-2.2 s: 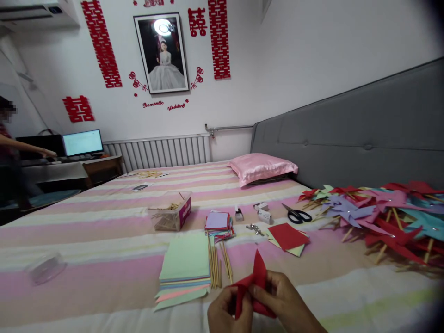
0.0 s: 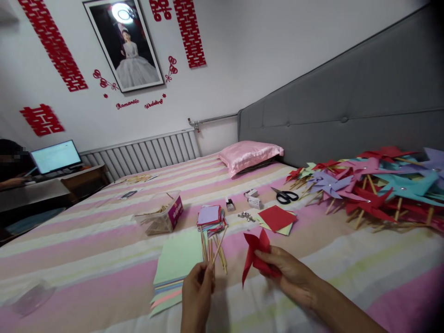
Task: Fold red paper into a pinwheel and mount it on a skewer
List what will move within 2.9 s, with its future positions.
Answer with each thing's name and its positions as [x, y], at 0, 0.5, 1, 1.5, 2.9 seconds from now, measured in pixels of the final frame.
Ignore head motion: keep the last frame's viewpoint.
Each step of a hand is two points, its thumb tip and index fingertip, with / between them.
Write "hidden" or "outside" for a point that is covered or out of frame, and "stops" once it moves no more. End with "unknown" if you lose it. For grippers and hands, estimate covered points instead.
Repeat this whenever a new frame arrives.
red paper pinwheel: [257, 254] [265, 257] [250, 281] [248, 292] [245, 302]
wooden skewer: [219, 248] [243, 265] [218, 275] [207, 281] [236, 288]
left hand: [213, 262]/[215, 272] [231, 282]/[232, 293] [210, 279]/[206, 270] [208, 274]/[210, 261] [233, 293]/[241, 296]
right hand: [254, 251]/[253, 252] [261, 252]/[257, 254] [247, 277]/[242, 277] [245, 288]/[244, 293] [249, 295]/[249, 293]

